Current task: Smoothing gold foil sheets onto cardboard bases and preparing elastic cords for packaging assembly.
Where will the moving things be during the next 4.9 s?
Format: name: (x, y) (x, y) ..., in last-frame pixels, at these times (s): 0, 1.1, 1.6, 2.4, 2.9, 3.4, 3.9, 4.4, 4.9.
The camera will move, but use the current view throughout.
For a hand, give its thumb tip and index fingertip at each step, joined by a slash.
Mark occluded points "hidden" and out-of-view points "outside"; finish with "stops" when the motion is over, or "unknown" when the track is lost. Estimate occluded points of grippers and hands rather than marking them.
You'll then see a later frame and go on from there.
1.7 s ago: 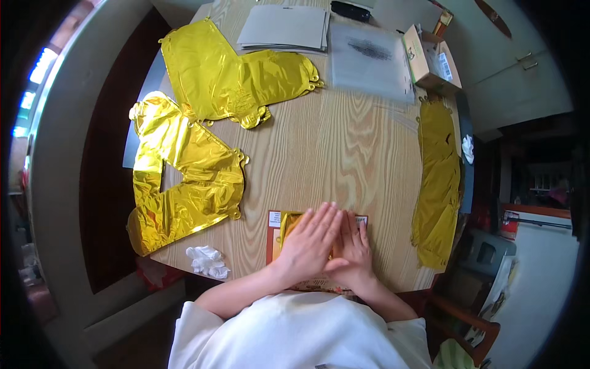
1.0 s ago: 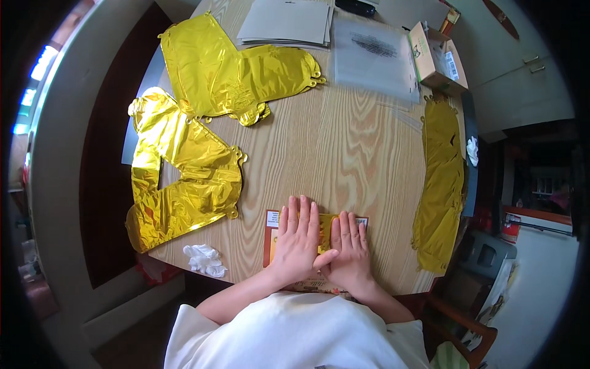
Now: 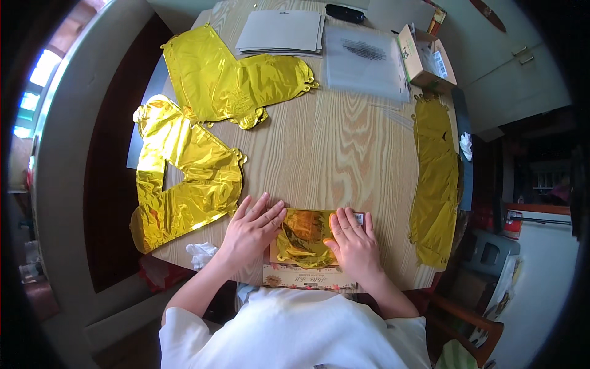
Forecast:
folded gold foil balloon: (309, 238) (312, 241) (317, 240) (323, 236) (320, 235) (315, 234) (313, 234) (312, 235) (291, 260)
printed cardboard backing card: (312, 253) (312, 253) (312, 253) (312, 253) (312, 249) (313, 256) (350, 310) (407, 234) (359, 228)
left hand: (278, 232)/(284, 211) (312, 242)/(331, 211) (308, 259)/(331, 211) (327, 248)/(335, 205) (326, 247)/(340, 212) (328, 248)/(340, 211) (329, 248)/(340, 209) (332, 276)/(333, 230) (280, 282)/(295, 266)
right hand: (327, 243)/(333, 215) (329, 256)/(334, 218) (327, 256)/(333, 218) (329, 258)/(339, 211) (317, 290)/(320, 275) (308, 292)/(314, 289) (367, 334)/(372, 336) (442, 236)/(451, 227) (389, 229)/(392, 217)

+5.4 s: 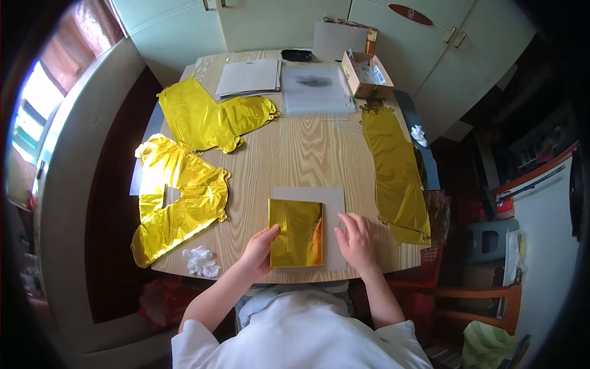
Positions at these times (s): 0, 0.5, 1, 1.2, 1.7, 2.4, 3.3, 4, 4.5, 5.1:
left hand: (277, 225)/(288, 227) (281, 227)/(276, 208) (298, 261)/(302, 206) (295, 263)/(301, 205) (303, 249)/(305, 208) (313, 240)/(331, 221) stops
right hand: (335, 230)/(340, 213) (313, 242)/(319, 205) (313, 255)/(321, 204) (314, 257)/(322, 204) (316, 270)/(316, 253) (310, 280)/(307, 268) (315, 274)/(312, 264) (319, 274)/(314, 262) (315, 265)/(310, 258) (310, 260)/(311, 257)

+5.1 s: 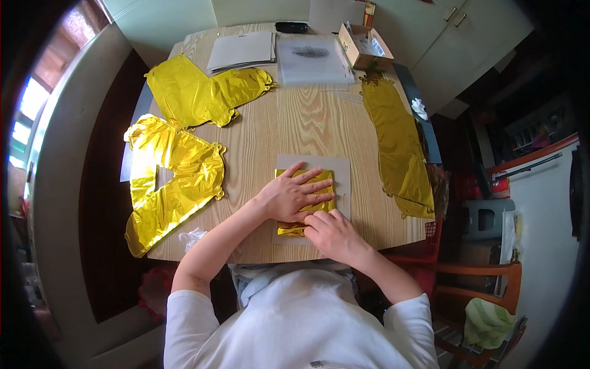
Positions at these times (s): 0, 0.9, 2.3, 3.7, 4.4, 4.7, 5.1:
right hand: (313, 237)/(314, 233) (306, 236)/(308, 232) (326, 252)/(323, 239) (318, 253)/(312, 236) (312, 255)/(310, 236) (310, 256)/(311, 237) (306, 258)/(308, 237)

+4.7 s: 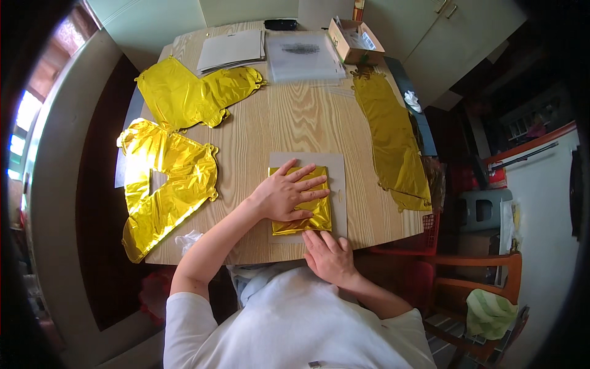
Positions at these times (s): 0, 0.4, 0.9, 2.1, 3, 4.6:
right hand: (308, 254)/(307, 235) (304, 256)/(305, 234) (299, 257)/(306, 232) (331, 238)/(320, 225) (319, 233)/(319, 197) (316, 236)/(316, 181)

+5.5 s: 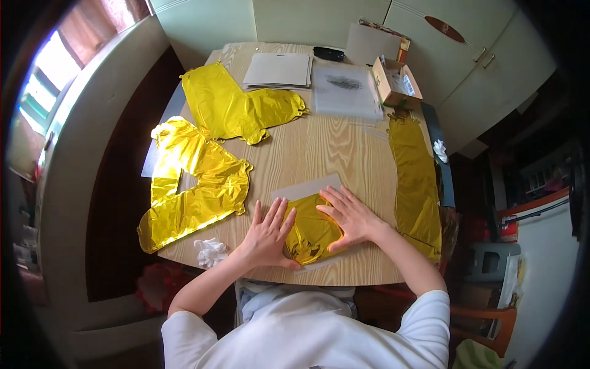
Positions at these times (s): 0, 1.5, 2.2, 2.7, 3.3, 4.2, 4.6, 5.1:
folded gold foil balloon: (308, 229) (306, 237) (281, 264) (204, 249) (150, 261) (178, 232) (190, 230) (205, 231)
printed cardboard backing card: (311, 223) (311, 230) (284, 257) (204, 236) (148, 249) (179, 219) (193, 218) (208, 220)
clear plastic bag with printed text: hidden hidden hidden hidden hidden (341, 92) (343, 91) (356, 76)
right hand: (331, 250)/(319, 204) (336, 259)/(314, 209) (311, 166)/(311, 142) (271, 139)/(267, 128) (218, 253)/(218, 250) (333, 97)/(344, 87) (337, 95)/(342, 91) (353, 71)/(354, 73)

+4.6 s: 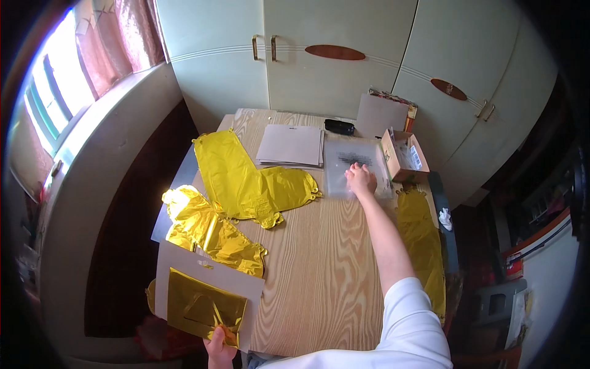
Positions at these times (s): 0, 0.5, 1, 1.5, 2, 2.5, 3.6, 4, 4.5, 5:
folded gold foil balloon: (206, 306) (221, 309) (284, 334) (293, 341) (294, 342) (300, 344) (303, 333) (298, 336) (299, 336) (303, 333)
printed cardboard backing card: (208, 296) (224, 300) (290, 328) (299, 336) (301, 337) (308, 340) (306, 328) (301, 331) (303, 330) (307, 326)
clear plastic bag with printed text: (353, 167) (367, 156) (338, 247) (342, 262) (345, 270) (348, 272) (346, 297) (347, 296) (333, 295) (329, 305)
left hand: (216, 327)/(218, 322) (232, 331)/(231, 322) (285, 353)/(287, 343) (292, 358)/(293, 351) (292, 358)/(293, 351) (296, 361)/(297, 352) (311, 350)/(313, 343) (303, 353)/(305, 348) (304, 353)/(306, 346) (312, 349)/(314, 343)
right hand: (347, 171)/(352, 166) (365, 151)/(366, 152) (325, 268)/(332, 255) (335, 299)/(336, 283) (334, 296)/(341, 292) (332, 294)/(336, 290) (322, 312)/(327, 313) (326, 309)/(329, 307) (318, 318)/(322, 317) (314, 328)/(315, 327)

